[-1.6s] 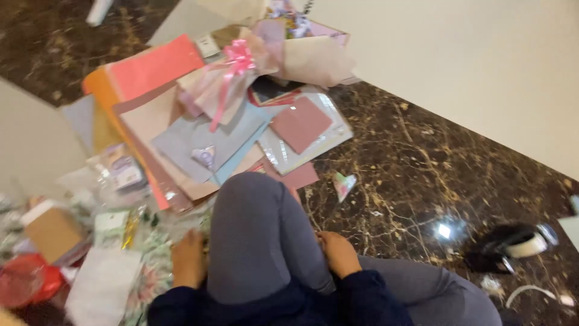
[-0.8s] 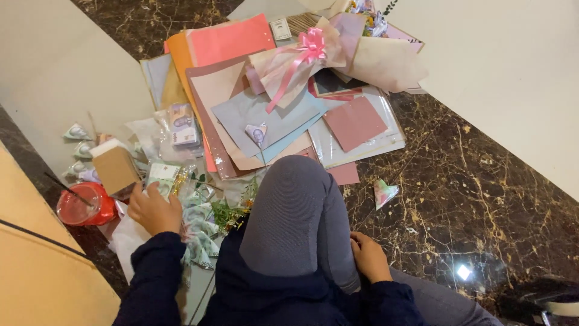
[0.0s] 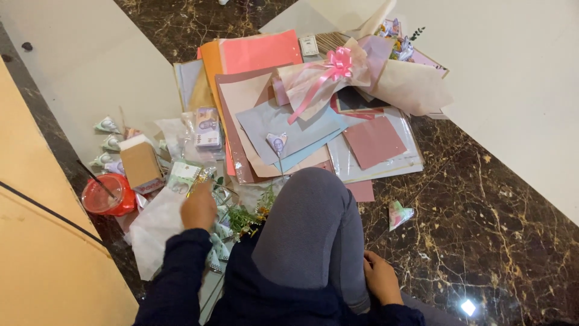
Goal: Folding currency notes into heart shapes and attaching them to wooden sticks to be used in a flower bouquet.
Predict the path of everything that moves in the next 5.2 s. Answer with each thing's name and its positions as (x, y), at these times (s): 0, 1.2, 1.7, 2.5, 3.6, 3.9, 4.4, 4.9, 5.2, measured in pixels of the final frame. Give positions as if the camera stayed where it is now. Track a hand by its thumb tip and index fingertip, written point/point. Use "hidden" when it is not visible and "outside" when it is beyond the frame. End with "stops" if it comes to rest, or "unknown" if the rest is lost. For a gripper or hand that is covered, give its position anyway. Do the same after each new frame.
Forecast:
small brown cardboard box with white end: (141, 164) (139, 133) (359, 143) (348, 161) stops
translucent white plastic bag: (156, 231) (156, 231) (156, 231) (187, 216) (202, 209) (202, 209) hidden hidden hidden
green banknote folded into a heart: hidden hidden hidden hidden (166, 145) (183, 129) (309, 155) (459, 186) (462, 183)
green banknote heart on a stick: (107, 125) (107, 125) (107, 125) (107, 125) (103, 119) (79, 76) (267, 102) (482, 132) (503, 127)
green banknote heart on a stick: hidden hidden (152, 170) (152, 170) (144, 158) (139, 139) (108, 63) (434, 189) (441, 194)
left hand: (207, 198)/(209, 180) (164, 159)/(154, 150) (354, 164)/(354, 148) (181, 183)/(173, 179) (173, 161)/(177, 167) (168, 157)/(169, 154) (146, 81)/(136, 68) (425, 221)/(423, 219) (427, 217)/(428, 221)
right hand: (363, 262)/(362, 255) (361, 265)/(358, 260) (366, 266)/(364, 262) (365, 261)/(365, 257) (369, 265)/(370, 260) (367, 265)/(368, 263) (366, 273)/(364, 266) (421, 263)/(429, 254) (399, 254)/(406, 250)

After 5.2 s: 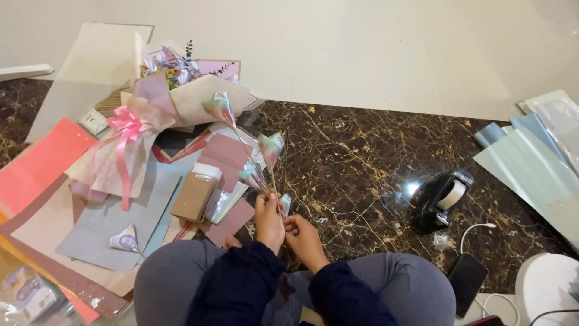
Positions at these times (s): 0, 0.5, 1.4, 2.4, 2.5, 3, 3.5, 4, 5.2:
green banknote folded into a heart: (271, 147) (311, 139) (376, 120) (306, 130) (290, 131) (265, 173) (286, 176) (295, 186) (303, 212)
thin wooden stick: (278, 199) (295, 210) (338, 182) (311, 198) (305, 199) (307, 212) (350, 210) (363, 214) (395, 198)
green banknote heart on a stick: (219, 107) (207, 101) (257, 123) (262, 124) stops
green banknote heart on a stick: (252, 175) (221, 162) (233, 171) (237, 173) stops
left hand: (271, 192)/(274, 194) (240, 185)/(243, 181) (268, 193)/(261, 182) (290, 173)/(287, 164) (282, 165)/(277, 148) (265, 174)/(257, 170) (286, 190)/(282, 187) (299, 203)/(297, 196) (315, 223)/(312, 218)
right hand: (281, 234)/(283, 226) (295, 225)/(294, 220) (326, 202)/(326, 195) (311, 218)/(310, 212) (309, 221)/(306, 214) (317, 224)/(315, 214) (326, 198)/(321, 198) (327, 204)/(328, 204) (333, 210)/(334, 213)

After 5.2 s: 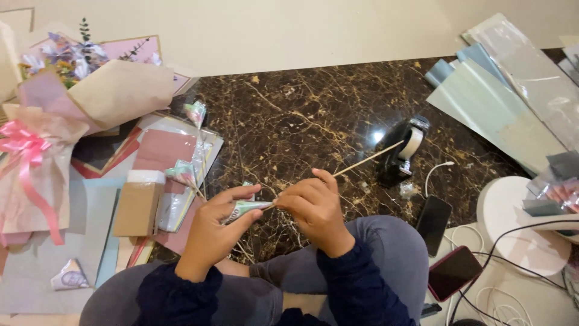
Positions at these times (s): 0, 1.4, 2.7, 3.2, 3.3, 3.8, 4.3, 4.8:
green banknote folded into a heart: (246, 208) (260, 202) (272, 206) (275, 206) (276, 206) (279, 205) (266, 199) (264, 203)
thin wooden stick: (338, 174) (325, 148) (298, 113) (296, 98) (298, 98) (309, 130) hidden hidden
left hand: (262, 217)/(259, 213) (267, 208)/(267, 193) (272, 210)/(268, 208) (273, 217)/(270, 214) (273, 217)/(272, 210) (274, 216)/(274, 210) (266, 203)/(267, 188) (256, 200)/(263, 187)
right hand: (277, 201)/(279, 203) (276, 208)/(288, 194) (282, 205)/(284, 195) (283, 201)/(285, 191) (284, 201)/(285, 194) (289, 199)/(288, 194) (290, 190)/(286, 192) (289, 193)/(279, 193)

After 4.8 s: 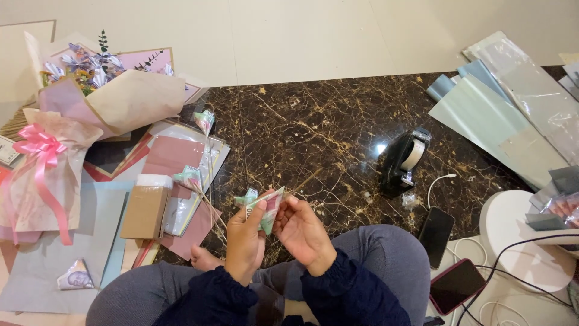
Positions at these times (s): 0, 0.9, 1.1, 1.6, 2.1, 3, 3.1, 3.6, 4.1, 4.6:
green banknote folded into a heart: (270, 208) (260, 203) (263, 213) (264, 196) (251, 196) (247, 200) (248, 200) (250, 201) (253, 193) (237, 184)
thin wooden stick: hidden (285, 220) (285, 220) (285, 220) (285, 220) (285, 220) (285, 220) (314, 201) (303, 202) (283, 206)
left hand: (262, 205)/(269, 193) (261, 198)/(266, 200) (259, 198)/(270, 210) (258, 216)/(255, 205) (241, 193)/(243, 194) (241, 208)/(243, 198) (242, 206)/(243, 195) (247, 216)/(246, 208) (251, 201)/(246, 196) (228, 189)/(224, 181)
right hand: (294, 200)/(285, 200) (302, 188)/(291, 182) (291, 195)/(280, 199) (295, 193)/(286, 197) (266, 217)/(260, 220) (299, 182)/(293, 179) (297, 184)/(293, 182) (298, 198)/(313, 205) (296, 200)/(309, 208) (302, 184)/(301, 181)

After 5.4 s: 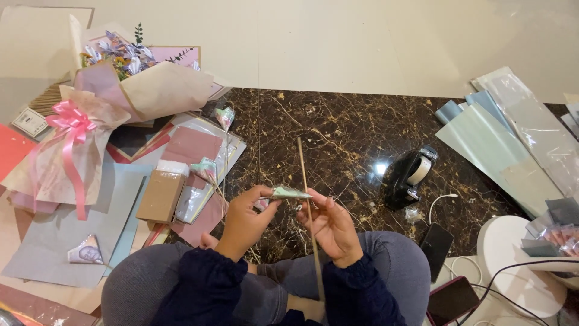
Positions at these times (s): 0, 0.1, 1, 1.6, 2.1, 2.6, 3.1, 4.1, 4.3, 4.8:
green banknote folded into a heart: (289, 193) (290, 195) (280, 195) (242, 176) (247, 181) (261, 185) stops
thin wooden stick: (310, 217) (317, 220) (292, 193) hidden (273, 160) (332, 171) (342, 167) stops
left hand: (276, 204)/(276, 199) (277, 204)/(277, 202) (281, 213)/(274, 193) (242, 186)/(245, 184) (254, 189)/(251, 191) (266, 196)/(263, 199) (260, 194)/(263, 195) (268, 195)/(264, 206) (266, 194)/(262, 205) (267, 191)/(265, 199)
right hand: (330, 199)/(309, 190) (330, 201)/(312, 192) (292, 218)/(294, 208) (314, 188)/(303, 190) (313, 190)/(301, 193) (292, 202)/(289, 198) (297, 204)/(295, 202) stops

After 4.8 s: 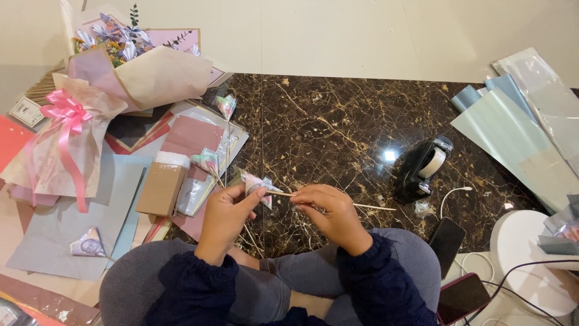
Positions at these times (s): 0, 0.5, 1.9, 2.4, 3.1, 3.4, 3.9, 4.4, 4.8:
thin wooden stick: (333, 201) (333, 199) (334, 189) (339, 183) (328, 180) (334, 183) stops
left hand: (266, 190)/(264, 197) (259, 192)/(260, 195) (267, 187)/(265, 198) (266, 188)/(267, 193) (276, 193)/(267, 209) (274, 196)/(269, 206) stops
right hand: (297, 205)/(293, 201) (299, 205)/(295, 201) (303, 199)/(303, 189) (290, 202)/(288, 192) (289, 202)/(301, 190) (287, 200)/(303, 185) (284, 199)/(300, 186) (287, 197)/(300, 185) (289, 196)/(302, 184)

